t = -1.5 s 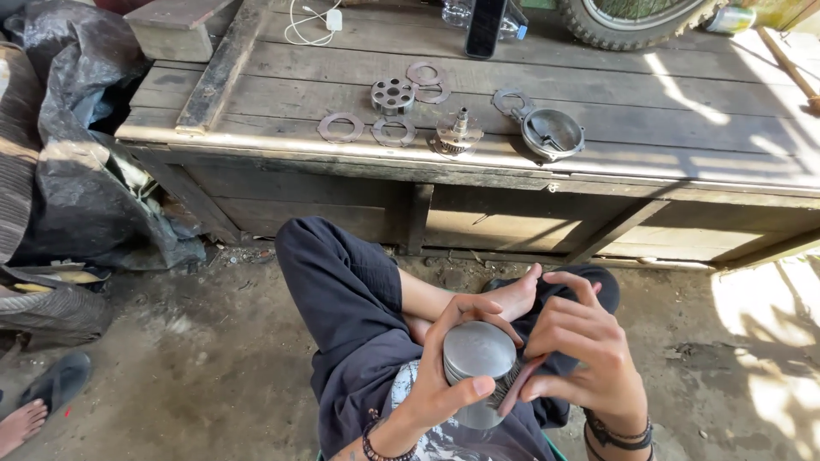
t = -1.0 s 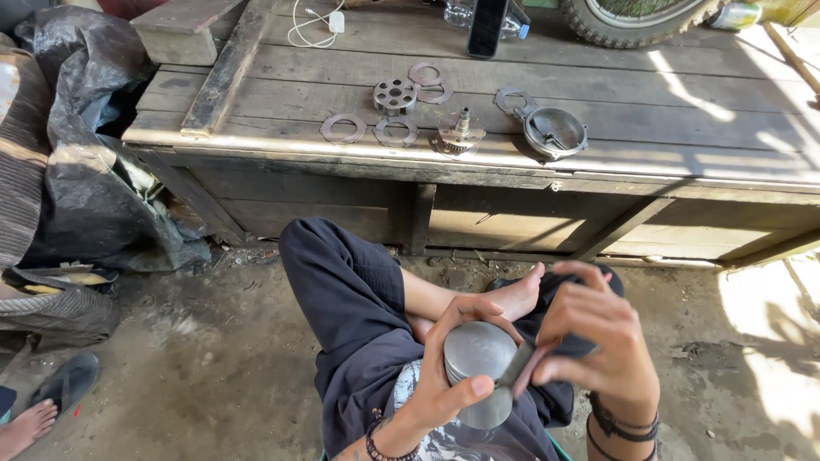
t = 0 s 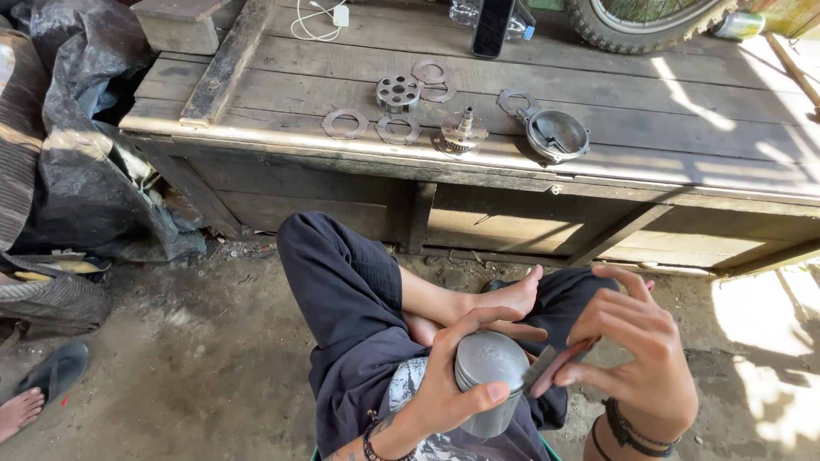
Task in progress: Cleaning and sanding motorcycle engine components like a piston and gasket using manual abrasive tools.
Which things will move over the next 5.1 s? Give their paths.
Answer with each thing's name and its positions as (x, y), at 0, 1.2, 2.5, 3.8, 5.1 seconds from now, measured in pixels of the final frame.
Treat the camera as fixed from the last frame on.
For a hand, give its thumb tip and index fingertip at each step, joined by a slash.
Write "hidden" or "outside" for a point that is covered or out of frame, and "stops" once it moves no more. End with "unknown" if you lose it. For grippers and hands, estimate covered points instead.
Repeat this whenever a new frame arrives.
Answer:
silver metal piston: (489, 380) (484, 378) (479, 382) (480, 374) (382, 189)
small red-handled brush: (551, 368) (533, 403) (530, 394) (513, 413) (533, 245)
left hand: (510, 384)/(522, 316) (490, 365)/(504, 320) (478, 366)/(497, 320) (487, 361)/(498, 327) (352, 183)/(387, 176)
right hand: (550, 385)/(569, 351) (530, 413)/(556, 391) (531, 412)/(543, 389) (512, 414)/(533, 396) (527, 260)/(537, 261)

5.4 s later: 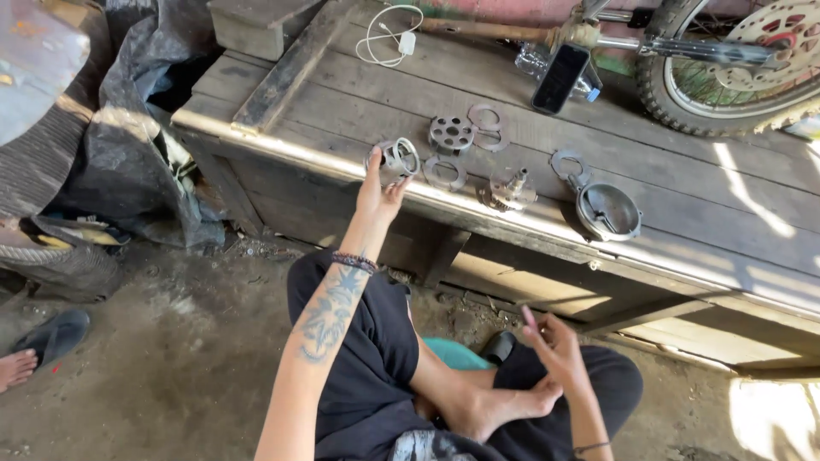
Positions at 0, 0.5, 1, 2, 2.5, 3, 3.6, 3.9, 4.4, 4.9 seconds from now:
silver metal piston: (397, 158) (395, 132) (396, 139) stops
small red-handled brush: (530, 320) (491, 314) (499, 311) (500, 307) (493, 301) (492, 297) (496, 294) (496, 304) (496, 305) (510, 291)
flat metal clutch plate ring: (484, 118) (484, 118) (484, 118) (484, 118) (484, 118) (485, 117) (482, 123) (458, 151) (477, 184) (483, 210)
left hand: (378, 152)/(386, 166) (406, 141)/(385, 115) (406, 151)/(390, 121) (471, 155)/(459, 129) (477, 137)/(491, 124) (472, 133)/(493, 117) (492, 140)/(485, 136) (452, 162)/(450, 159) (439, 179)/(467, 193) (439, 222)/(489, 168)
right hand: (524, 330)/(533, 339) (495, 319)/(497, 319) (503, 314)/(503, 317) (504, 310)/(503, 315) (497, 303)/(496, 311) (495, 300)/(494, 308) (499, 300)/(499, 307) (500, 306)/(499, 312) (502, 308)/(501, 313) (514, 298)/(512, 285)

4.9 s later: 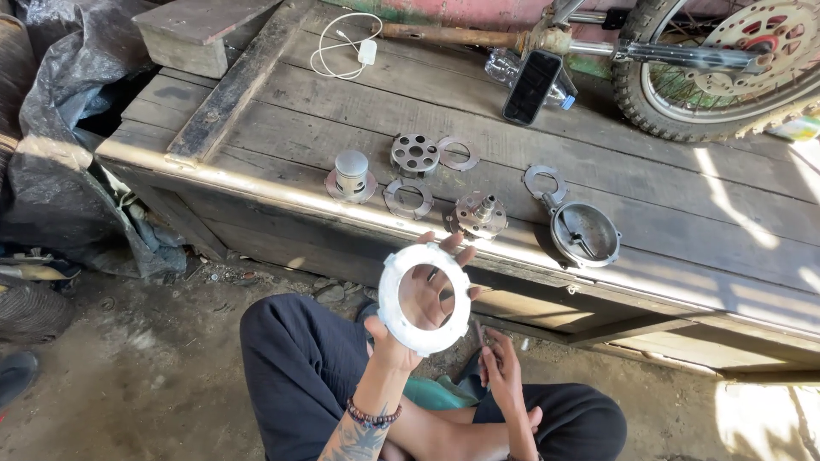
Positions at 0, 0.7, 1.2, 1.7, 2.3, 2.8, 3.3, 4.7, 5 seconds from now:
small red-handled brush: (482, 338) (484, 308) (483, 325) (480, 366) (491, 346) (476, 360) (501, 357) (416, 265) (405, 284)
flat metal clutch plate ring: (425, 297) (476, 320) (488, 327) (506, 328) (486, 332) (470, 334) (493, 357) (398, 198) (374, 221)
left hand: (367, 323)/(437, 235) (467, 369)/(476, 266) (463, 332)/(505, 285) (495, 351)/(524, 301) (469, 363)/(508, 303) (452, 369)/(499, 305) (467, 393)/(513, 323) (348, 214)/(437, 159) (321, 246)/(428, 182)
right hand: (485, 347)/(484, 331) (486, 340)/(485, 314) (490, 360)/(496, 335) (489, 381)/(497, 364) (490, 377)/(499, 357) (481, 385)/(490, 364) (499, 387)/(511, 364) (405, 269)/(420, 264) (397, 288)/(417, 290)

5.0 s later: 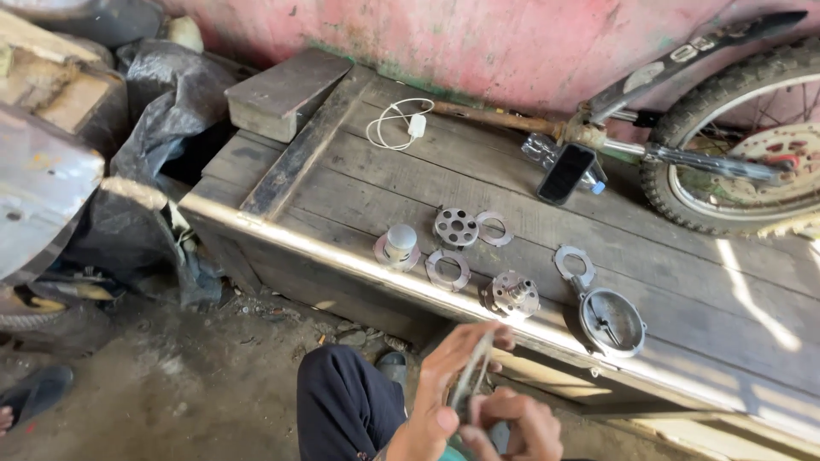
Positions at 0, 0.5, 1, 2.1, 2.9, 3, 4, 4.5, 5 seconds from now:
small red-handled brush: (475, 410) (494, 424) outside outside outside outside outside outside outside
flat metal clutch plate ring: (470, 375) (496, 417) outside outside outside outside outside outside outside
left hand: (452, 421)/(509, 337) (469, 453)/(524, 356) outside/(553, 435) outside outside outside outside outside outside
right hand: (470, 414)/(485, 417) (488, 436)/(494, 423) outside outside outside outside outside outside outside

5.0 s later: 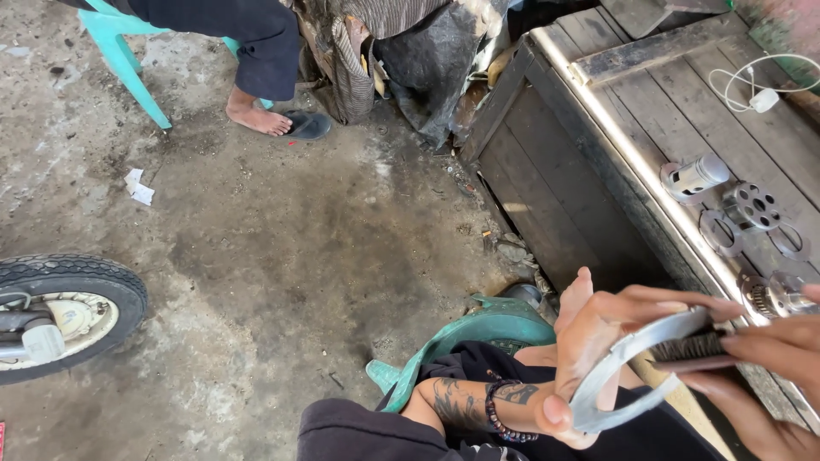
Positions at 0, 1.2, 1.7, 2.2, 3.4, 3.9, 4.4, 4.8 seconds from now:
small red-handled brush: (698, 355) (780, 395) (704, 428) (635, 458) (694, 360) (724, 412) (697, 373) (663, 371)
flat metal clutch plate ring: (638, 371) (691, 402) (668, 389) (657, 375) (664, 402) (698, 416) (670, 416) (651, 401)
left hand: (555, 398)/(670, 309) (598, 432)/(730, 343) outside/(667, 342) (621, 425)/(658, 332) (639, 418)/(672, 334) outside/(690, 372) (645, 438)/(671, 379) (668, 399)/(656, 373)
right hand: (680, 381)/(707, 340) outside/(758, 384) outside/(644, 442) (694, 453)/(655, 436) (730, 432)/(693, 371) (727, 448)/(727, 377) (720, 388)/(700, 368) (681, 405)/(698, 348)

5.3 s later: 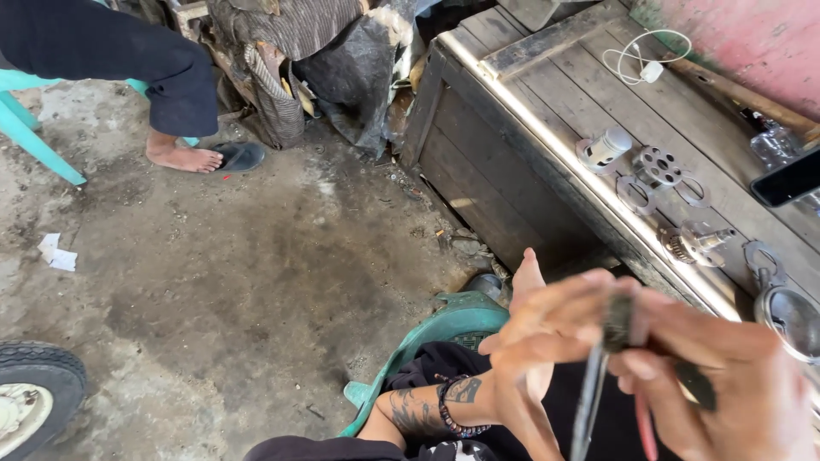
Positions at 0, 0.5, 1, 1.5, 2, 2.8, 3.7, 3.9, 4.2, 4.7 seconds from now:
small red-handled brush: (628, 328) (623, 354) (775, 451) outside outside outside outside outside outside outside
flat metal clutch plate ring: (591, 391) (626, 379) (720, 447) outside outside outside outside outside outside outside
left hand: (577, 400)/(587, 347) (576, 458)/(660, 309) (691, 459)/(766, 422) outside outside outside outside/(789, 417) outside/(776, 406) outside/(789, 415) outside/(754, 395)
right hand: (623, 355)/(613, 315) (626, 385)/(649, 331) outside/(783, 427) outside outside outside outside outside outside outside

